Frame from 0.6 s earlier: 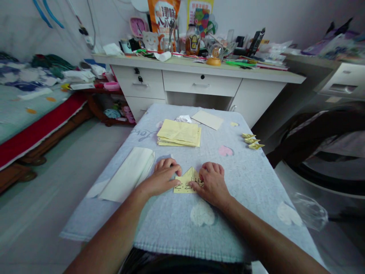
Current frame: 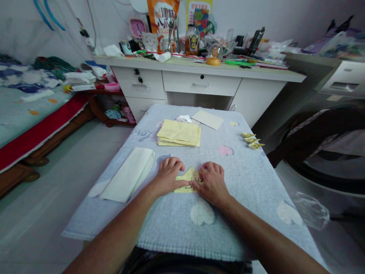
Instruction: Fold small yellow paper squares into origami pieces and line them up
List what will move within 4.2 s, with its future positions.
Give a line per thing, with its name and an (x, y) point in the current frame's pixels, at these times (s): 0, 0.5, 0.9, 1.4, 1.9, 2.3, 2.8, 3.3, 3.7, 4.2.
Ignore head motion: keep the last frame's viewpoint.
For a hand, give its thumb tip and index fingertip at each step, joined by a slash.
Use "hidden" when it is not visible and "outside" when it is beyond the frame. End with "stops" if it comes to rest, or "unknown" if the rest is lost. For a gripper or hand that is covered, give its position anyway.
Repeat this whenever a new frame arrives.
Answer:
folded yellow paper with black writing: (190, 181) (192, 182) (193, 183) (196, 177) (201, 164) (213, 170) (201, 172) (196, 172) stops
left hand: (187, 183)/(183, 172) (181, 183)/(182, 175) (182, 181)/(182, 178) (186, 180)/(185, 182) (189, 173)/(190, 171) (196, 178)/(197, 172) (191, 180)/(199, 177) (183, 178)/(188, 179) (185, 176)/(185, 177) (184, 172)/(183, 175)
right hand: (191, 182)/(200, 178) (207, 181)/(210, 165) (205, 181)/(205, 168) (203, 178)/(202, 178) (215, 169)/(213, 160) (207, 171)/(207, 170) (210, 173)/(206, 172) (213, 179)/(206, 177) (210, 175)/(207, 176) (208, 170)/(209, 172)

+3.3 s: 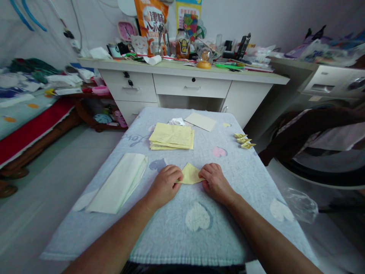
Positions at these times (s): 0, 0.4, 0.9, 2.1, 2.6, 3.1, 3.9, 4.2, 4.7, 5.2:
left hand: (177, 183)/(182, 183) (179, 181)/(179, 182) (179, 176)/(177, 179) (175, 175)/(174, 178) (175, 177)/(188, 172) (181, 182)/(191, 179) (182, 176)/(183, 176) (178, 177)/(177, 174) (173, 178)/(176, 173) (172, 179)/(176, 173)
right hand: (207, 181)/(200, 180) (204, 177)/(202, 179) (203, 172)/(203, 175) (203, 171)/(206, 174) (204, 171)/(206, 172) (211, 168)/(208, 165) (189, 192)/(186, 180) (185, 202)/(182, 180) (187, 201)/(184, 181) (209, 192)/(205, 176)

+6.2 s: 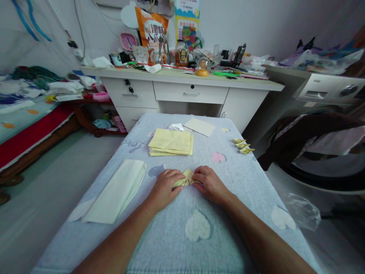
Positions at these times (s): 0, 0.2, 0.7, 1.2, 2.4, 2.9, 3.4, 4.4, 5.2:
folded yellow paper with black writing: (186, 179) (188, 178) (189, 171) (191, 175) (188, 185) (188, 188) (187, 187) (187, 190) (188, 185)
left hand: (182, 186)/(187, 178) (183, 182)/(187, 177) (186, 181)/(179, 164) (192, 191)/(185, 165) (184, 187)/(189, 172) (185, 184)/(188, 177) (180, 175)/(187, 177) (187, 183)/(185, 185) (182, 181)/(180, 175)
right hand: (194, 183)/(192, 181) (193, 180)/(193, 182) (194, 177)/(192, 178) (192, 182)/(190, 176) (193, 187)/(189, 177) (195, 187)/(187, 179) (196, 182)/(189, 181) (191, 180)/(191, 183) (195, 176)/(193, 178)

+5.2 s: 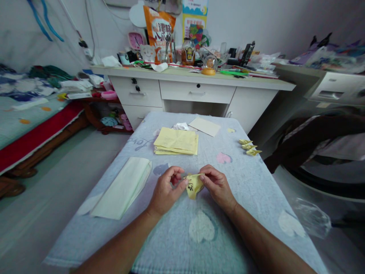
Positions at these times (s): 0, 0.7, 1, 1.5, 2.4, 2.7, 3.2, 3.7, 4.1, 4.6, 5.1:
folded yellow paper with black writing: (193, 186) (187, 178) (188, 179) (188, 182) (192, 189) (191, 181) (193, 181) (194, 180) stops
left hand: (187, 181)/(184, 175) (185, 175)/(184, 173) (184, 177)/(186, 172) (183, 176)/(185, 176) (190, 180)/(190, 184) (186, 174)/(186, 175) (193, 183)/(194, 177) (191, 183)/(195, 180) (191, 185)/(191, 185) (189, 186)/(193, 182) (188, 186)/(190, 189)
right hand: (200, 176)/(198, 178) (196, 180)/(194, 183) (198, 180)/(195, 182) (198, 180)/(196, 182) (200, 177)/(196, 180) (201, 176)/(198, 169) (198, 175)/(201, 168) (195, 181)/(197, 167) (196, 180)/(197, 166) (194, 186)/(195, 164) (193, 187)/(195, 164)

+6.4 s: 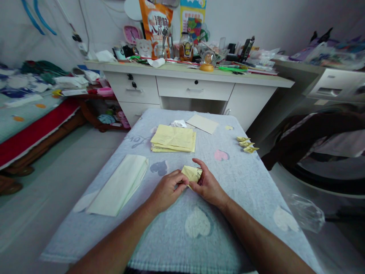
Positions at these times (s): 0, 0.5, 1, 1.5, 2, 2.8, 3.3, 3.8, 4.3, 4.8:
folded yellow paper with black writing: (192, 175) (185, 172) (185, 174) (186, 177) (190, 178) (191, 190) stops
left hand: (185, 185)/(187, 187) (184, 178)/(183, 172) (187, 178)/(182, 159) (186, 176)/(187, 168) (184, 175)/(189, 172) (191, 179)/(190, 183) (189, 177)/(189, 186) (189, 178)/(190, 183) stops
right hand: (189, 184)/(193, 160) (195, 176)/(193, 168) (190, 180)/(192, 185) (195, 180)/(191, 167) (194, 176)/(193, 178) (191, 180)/(194, 183) stops

